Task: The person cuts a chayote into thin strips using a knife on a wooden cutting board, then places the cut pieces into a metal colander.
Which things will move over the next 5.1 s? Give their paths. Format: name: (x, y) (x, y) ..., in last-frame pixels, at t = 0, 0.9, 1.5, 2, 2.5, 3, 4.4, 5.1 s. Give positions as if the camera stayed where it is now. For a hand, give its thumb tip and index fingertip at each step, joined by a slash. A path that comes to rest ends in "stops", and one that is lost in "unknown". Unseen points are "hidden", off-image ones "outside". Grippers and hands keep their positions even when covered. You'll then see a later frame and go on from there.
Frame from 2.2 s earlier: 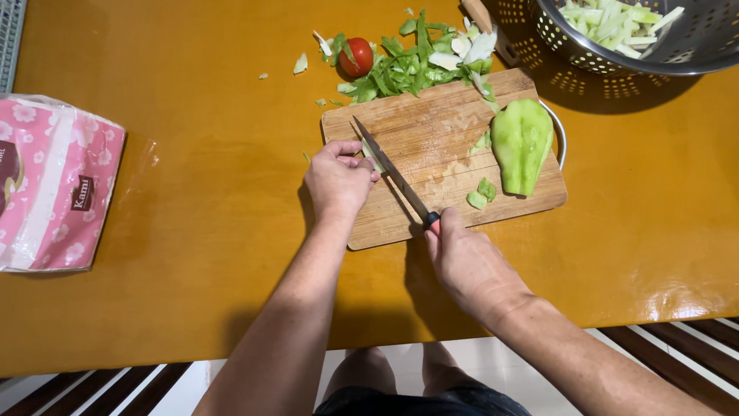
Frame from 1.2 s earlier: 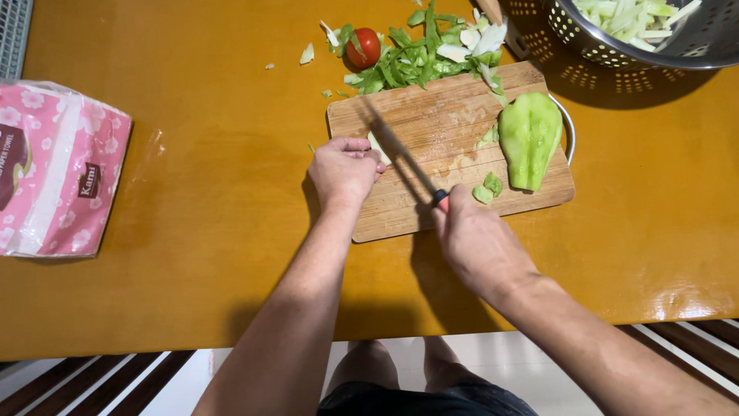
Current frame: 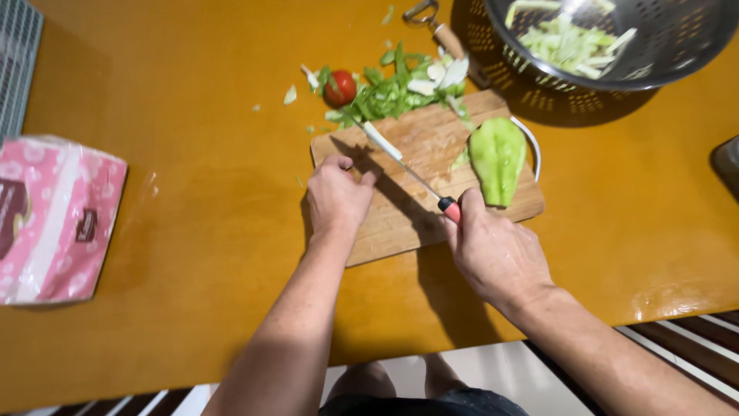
kitchen knife with red and black handle: (426, 187) (529, 172) (734, 140) (712, 147) (654, 156) (565, 190) (502, 191) (530, 137)
peeled chayote half: (498, 158) (498, 158) (498, 158) (502, 178) (498, 168) (413, 93) (405, 101) (386, 92)
bunch of pale chayote strips: (356, 172) (452, 118) hidden hidden hidden hidden hidden hidden
left hand: (365, 175)/(349, 168) (428, 80)/(474, 97) outside (555, 157)/(489, 117) (527, 182)/(494, 113) (418, 58)/(463, 70) (398, 52)/(441, 59) (374, 54)/(419, 48)
right hand: (447, 216)/(471, 214) (535, 206)/(534, 239) (726, 178)/(690, 208) (703, 187)/(678, 221) (649, 198)/(639, 231) (580, 224)/(580, 256) (537, 214)/(546, 222) (558, 171)/(563, 193)

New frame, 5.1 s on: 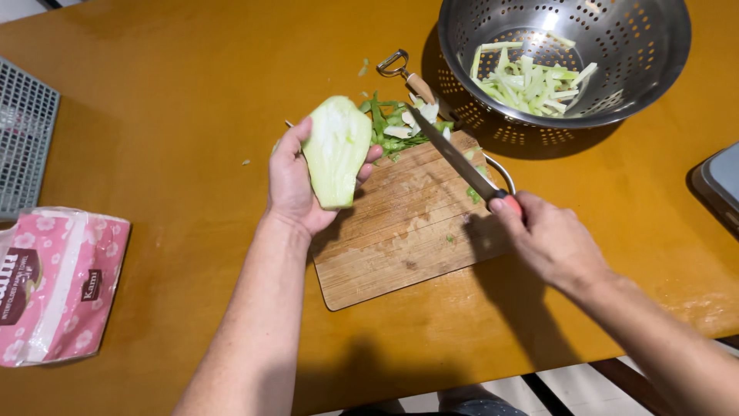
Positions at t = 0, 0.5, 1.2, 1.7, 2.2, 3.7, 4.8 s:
kitchen knife with red and black handle: (471, 176) (380, 179) (365, 195) (391, 172) (390, 173) (394, 215) (400, 228)
peeled chayote half: (336, 150) (335, 152) (336, 145) (332, 164) (314, 145) (356, 196) (360, 205)
left hand: (311, 125)/(355, 113) (293, 110)/(347, 106) (263, 104)/(327, 108) (276, 109)/(328, 112) (226, 112)/(310, 97) (359, 228)/(341, 196) (356, 232)/(341, 210)
right hand: (497, 204)/(513, 223) (404, 228)/(425, 226) (382, 242)/(415, 241) (411, 218)/(444, 215) (408, 217)/(435, 224) (420, 239)/(440, 241) (421, 252)/(441, 255)

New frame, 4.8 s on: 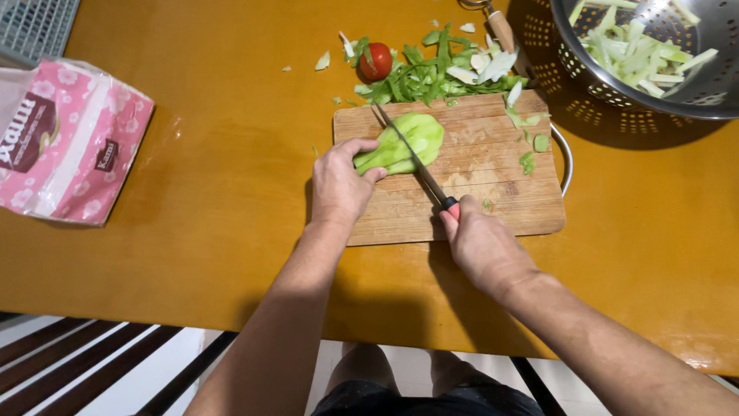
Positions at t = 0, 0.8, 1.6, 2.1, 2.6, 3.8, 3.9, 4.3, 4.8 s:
kitchen knife with red and black handle: (428, 180) (442, 178) (432, 168) (420, 175) (452, 156) (432, 176) (430, 176) (424, 173) (428, 170)
peeled chayote half: (401, 144) (396, 165) (390, 150) (388, 152) (390, 151) (389, 154) (389, 153) (392, 148) (387, 154)
left hand: (381, 173)/(370, 145) (388, 168)/(374, 147) (378, 147)/(368, 139) (377, 149)/(366, 139) (380, 149)/(369, 138) (390, 164)/(381, 141) (389, 166)/(381, 142) (390, 161)/(383, 137) (385, 163)/(376, 138)
right hand: (445, 212)/(462, 219) (457, 207)/(469, 221) (447, 200)/(464, 207) (434, 208)/(454, 218) (469, 191)/(485, 203) (450, 208)/(470, 218) (448, 209)/(468, 220) (439, 206)/(454, 211) (444, 205)/(462, 211)

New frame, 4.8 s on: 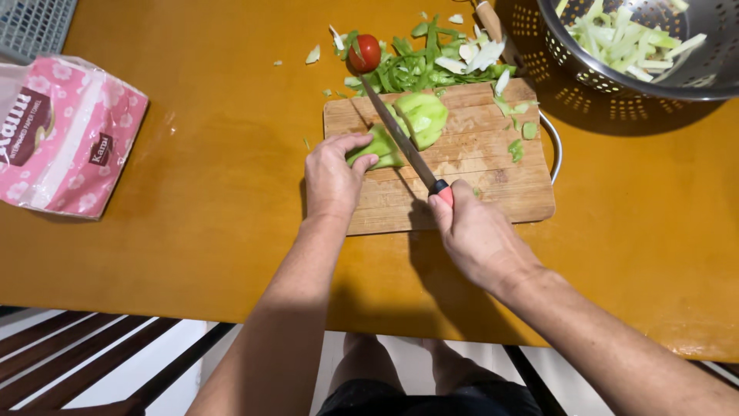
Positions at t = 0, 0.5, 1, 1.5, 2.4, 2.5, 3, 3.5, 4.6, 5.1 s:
kitchen knife with red and black handle: (418, 163) (412, 169) (413, 167) (409, 167) (402, 172) (404, 175) (405, 168) (412, 181) (400, 174) (404, 183)
peeled chayote half: (379, 148) (379, 142) (376, 147) (379, 142) (365, 153) (367, 151) (368, 149) (362, 162) (360, 156) (365, 156)
left hand: (376, 157)/(367, 132) (376, 157)/(368, 133) (371, 159)/(366, 136) (374, 156)/(368, 134) (362, 165)/(356, 143) (363, 163)/(356, 141) (361, 164)/(354, 143) (368, 170)/(357, 139) (353, 158)/(347, 154) (358, 156)/(354, 150)
right hand: (434, 198)/(453, 204) (426, 200)/(442, 206) (432, 198)/(450, 208) (423, 200)/(440, 206) (421, 203)/(443, 210) (419, 206)/(438, 212) (423, 202)/(443, 209) (426, 210)/(447, 220) (418, 208)/(437, 215) (420, 215)/(439, 221)

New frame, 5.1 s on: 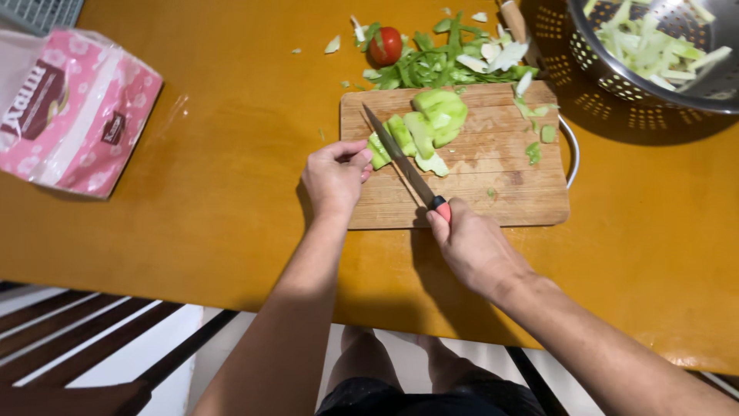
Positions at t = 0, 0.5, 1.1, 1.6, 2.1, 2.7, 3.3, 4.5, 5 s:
kitchen knife with red and black handle: (417, 180) (418, 191) (420, 175) (417, 179) (414, 186) (460, 164) (459, 170) (436, 189) (426, 202)
peeled chayote half: (378, 150) (383, 154) (385, 143) (381, 146) (383, 149) (388, 128) hidden hidden hidden
pale flat chayote slice: hidden hidden hidden hidden hidden hidden (400, 113) (381, 145) (371, 152)
left hand: (371, 150)/(367, 143) (375, 154)/(369, 151) (375, 141)/(372, 136) (371, 146)/(367, 141) (374, 145)/(370, 140) (415, 132)/(381, 102) (399, 131)/(387, 121) (348, 164)/(375, 122) (386, 178)/(352, 133)
right hand: (433, 214)/(450, 220) (434, 223)/(448, 222) (439, 211)/(458, 220) (435, 214)/(454, 222) (429, 216)/(444, 219) (468, 198)/(477, 216) (469, 205)/(475, 223) (451, 220)/(466, 233) (441, 232)/(459, 243)

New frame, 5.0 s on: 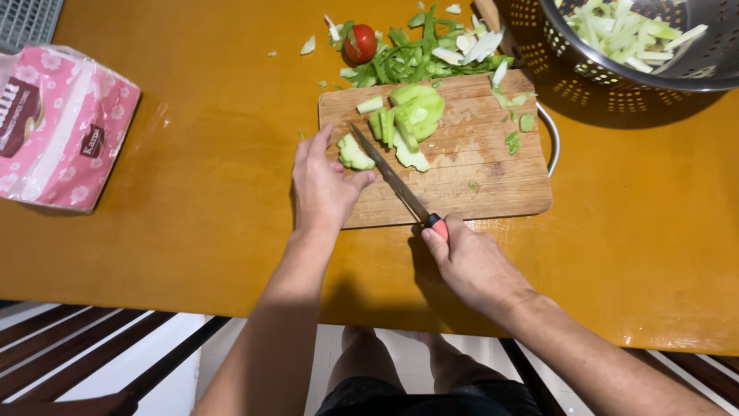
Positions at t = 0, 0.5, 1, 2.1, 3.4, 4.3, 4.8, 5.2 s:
kitchen knife with red and black handle: (411, 200) (415, 194) (414, 180) (407, 173) (404, 182) (429, 171) (438, 167) (458, 163)
pale flat chayote slice: (354, 153) (359, 150) (370, 137) (367, 142) (370, 137) (366, 130) (364, 125) (379, 126)
left hand: (370, 178)/(334, 134) (373, 163)/(345, 148) (384, 161)/(356, 126) (358, 145)/(353, 138) (354, 143)/(350, 142) (378, 136)/(362, 114) (376, 141)/(359, 114) (386, 147)/(388, 91)
right hand: (426, 230)/(446, 240) (432, 225)/(450, 233) (428, 213)/(447, 223) (423, 205)/(443, 211) (423, 214)/(443, 220) (448, 207)/(474, 216) (456, 207)/(479, 222) (472, 205)/(489, 227)

